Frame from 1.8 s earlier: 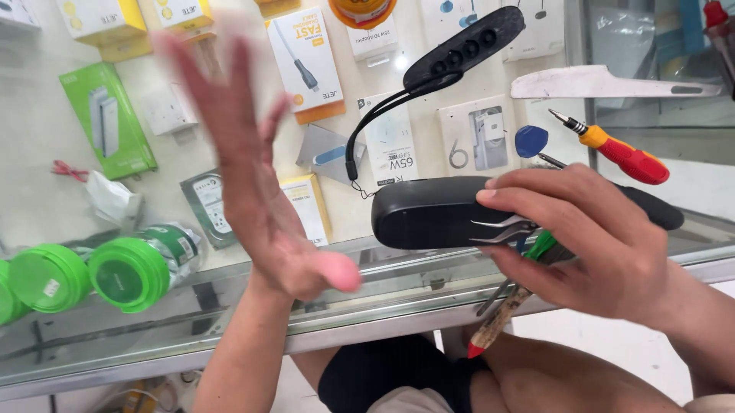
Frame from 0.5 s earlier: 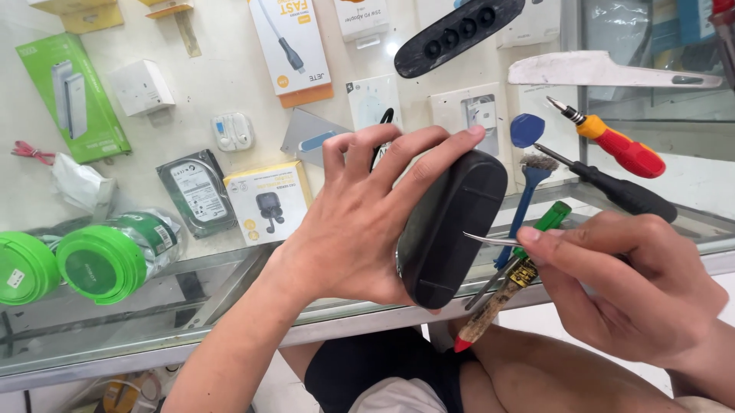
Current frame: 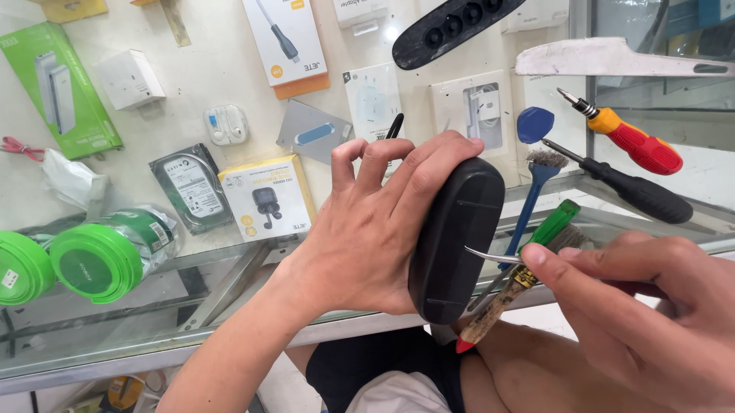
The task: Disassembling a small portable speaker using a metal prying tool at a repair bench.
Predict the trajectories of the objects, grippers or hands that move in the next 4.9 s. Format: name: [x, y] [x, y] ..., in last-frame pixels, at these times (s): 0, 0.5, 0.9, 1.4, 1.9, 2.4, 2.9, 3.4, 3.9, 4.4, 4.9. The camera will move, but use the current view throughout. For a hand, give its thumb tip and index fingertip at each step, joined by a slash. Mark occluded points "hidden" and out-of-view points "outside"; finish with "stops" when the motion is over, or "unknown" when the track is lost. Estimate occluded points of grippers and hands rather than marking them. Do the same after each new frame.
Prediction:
curved metal tweezers: [517, 260] [509, 265] [508, 274] [508, 268] [512, 256] [520, 265] [518, 265] [514, 263] [506, 252] [506, 249] [510, 253]
left hand: [474, 284]/[469, 153] [479, 282]/[462, 150] [482, 276]/[456, 150] [482, 277]/[450, 149] [482, 273]/[453, 150] [484, 272]/[460, 149] [484, 272]/[461, 151] [489, 271]/[460, 153] [486, 276]/[457, 154] [486, 280]/[455, 155] [481, 266]/[459, 158]
right hand: [548, 250]/[535, 254] [579, 274]/[524, 258] [569, 273]/[529, 270] [544, 262]/[532, 268] [526, 246]/[533, 247] [542, 255]/[538, 252] [546, 264]/[514, 246] [569, 260]/[527, 244] [539, 248]/[512, 239] [533, 258]/[507, 240] [528, 271]/[510, 245]

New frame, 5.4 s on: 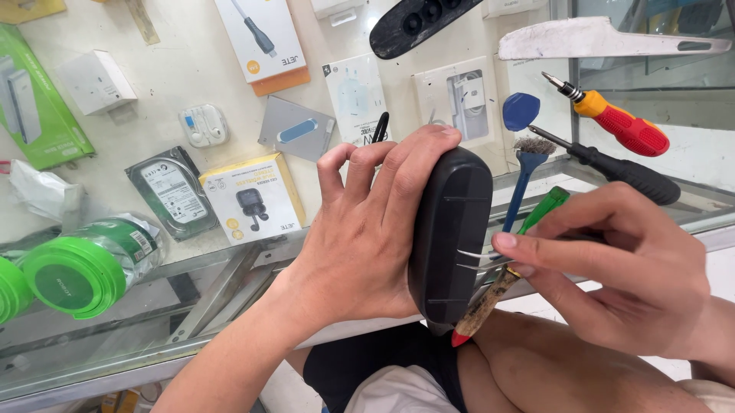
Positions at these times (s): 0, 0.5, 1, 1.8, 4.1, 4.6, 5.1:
curved metal tweezers: [505, 262] [509, 258] [505, 261] [504, 270] hidden [510, 250] [562, 208]
left hand: [472, 263]/[447, 145] [473, 264]/[450, 142] [470, 263]/[449, 137] [474, 260]/[448, 139] [475, 261]/[456, 140] [472, 276]/[442, 150] [470, 278]/[457, 140]
right hand: [528, 249]/[511, 242] [545, 241]/[516, 238] [532, 257]/[524, 247] [528, 273]/[520, 257] unknown

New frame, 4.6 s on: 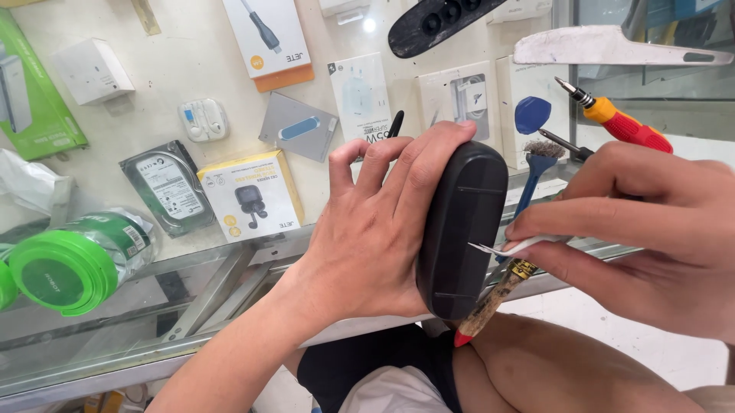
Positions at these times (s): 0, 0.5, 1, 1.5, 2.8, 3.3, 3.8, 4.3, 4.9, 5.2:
black portable speaker: [462, 229] [468, 231] [468, 233] [469, 232] [437, 227] [416, 219] [412, 197] [408, 192] [397, 196] [399, 193]
curved metal tweezers: [525, 244] [576, 203] [516, 290] [513, 298] [557, 272] [552, 262] [528, 262] [541, 256] [559, 265] [556, 263]
left hand: [485, 270]/[461, 142] [482, 273]/[476, 133] [475, 276]/[477, 137] [482, 275]/[477, 138] [469, 383]/[463, 143] [243, 222]/[475, 138] [237, 163]/[433, 160] [224, 151]/[425, 150] [222, 122]/[495, 125] [225, 124]/[487, 128]
right hand: [525, 243]/[516, 227] [559, 229]/[570, 176] [544, 299]/[529, 267] [541, 309]/[530, 282] [563, 283]/[567, 242] [551, 272]/[557, 231] [539, 267]/[548, 243] [554, 260]/[569, 237] [568, 264]/[584, 241] [564, 265]/[583, 239]

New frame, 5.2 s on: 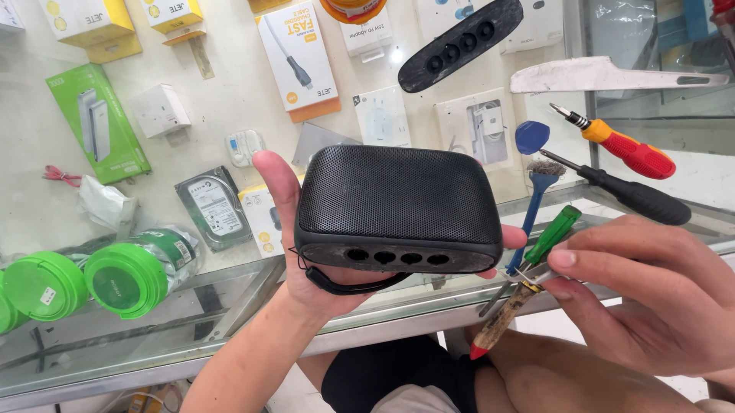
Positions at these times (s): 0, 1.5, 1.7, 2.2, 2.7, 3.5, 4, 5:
black portable speaker: [397, 210] [412, 211] [404, 211] [410, 212] [406, 214] [390, 226] [378, 211] [429, 245]
curved metal tweezers: [544, 274] [457, 287] [463, 281] [471, 279] [472, 287] [489, 287] [506, 304] [484, 223]
left hand: [260, 157]/[475, 155] [315, 204]/[440, 186] [313, 198]/[445, 189] [317, 202]/[448, 189] [316, 203]/[444, 204] [354, 232]/[420, 217] [443, 316]/[341, 109] [475, 298]/[396, 146]
right hand: [553, 276]/[565, 251] [477, 284]/[469, 267] [475, 282]/[470, 261] [482, 282]/[484, 259] [476, 291]/[485, 267] [493, 285]/[496, 262] [514, 305]/[522, 282] [501, 226]/[495, 222]

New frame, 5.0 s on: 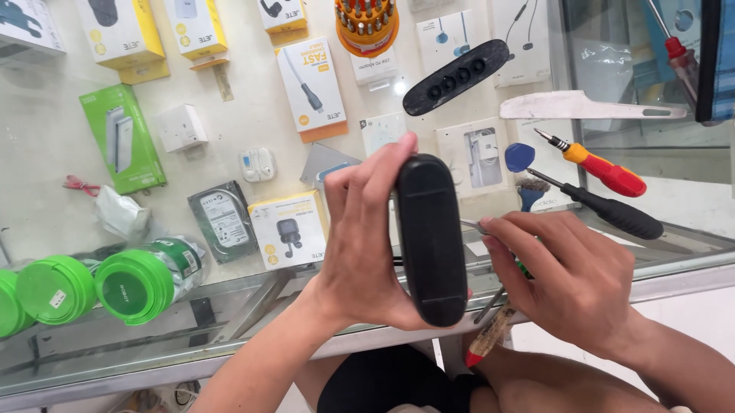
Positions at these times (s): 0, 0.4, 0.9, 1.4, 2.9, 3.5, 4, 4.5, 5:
black portable speaker: [431, 239] [437, 251] [448, 275] [448, 278] [464, 292] [467, 284] [484, 241] stops
curved metal tweezers: [479, 226] [496, 227] [517, 304] [504, 303] [503, 248] [478, 208] [525, 194] [525, 200] [526, 202]
left hand: [471, 289]/[404, 152] [474, 306]/[421, 170] [466, 296]/[443, 204] [462, 303]/[443, 211] [462, 323]/[472, 256] [485, 314]/[468, 227] [497, 318]/[471, 182] [492, 303]/[473, 190] [491, 302]/[472, 192]
right hand: [494, 229]/[489, 225] [509, 234]/[502, 219] [538, 300]/[538, 283] [522, 292]/[532, 292] [481, 361]/[469, 205] [479, 311]/[464, 198] [507, 289]/[492, 186] [512, 292]/[494, 192] [511, 294]/[493, 193]

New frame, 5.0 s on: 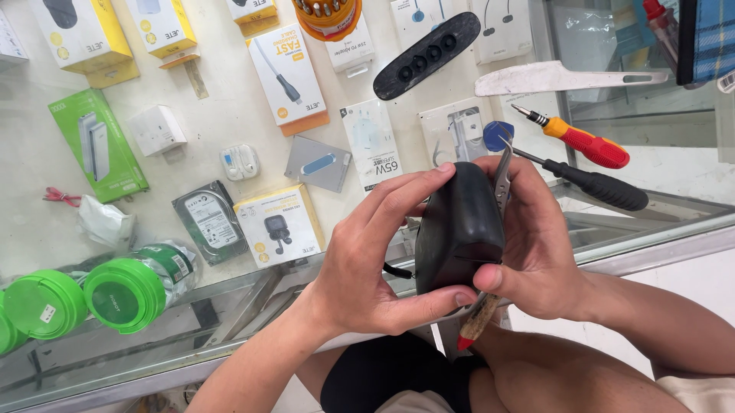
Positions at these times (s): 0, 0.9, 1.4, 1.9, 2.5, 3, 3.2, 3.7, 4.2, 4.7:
black portable speaker: [459, 229] [455, 232] [457, 234] [456, 232] [455, 246] stops
curved metal tweezers: [502, 181] [499, 193] stops
left hand: [470, 289]/[443, 175] [452, 287]/[446, 177] [471, 291]/[447, 180] [470, 293]/[445, 178] [442, 307]/[455, 187] [443, 302]/[449, 187] [443, 303]/[449, 187] [437, 301]/[445, 185] stops
right hand: [488, 279]/[470, 175] [468, 297]/[473, 173] [479, 288]/[472, 176] [483, 283]/[470, 175] [468, 305]/[476, 185] [462, 308]/[476, 179] [464, 309]/[478, 179] [462, 308]/[479, 177] stops

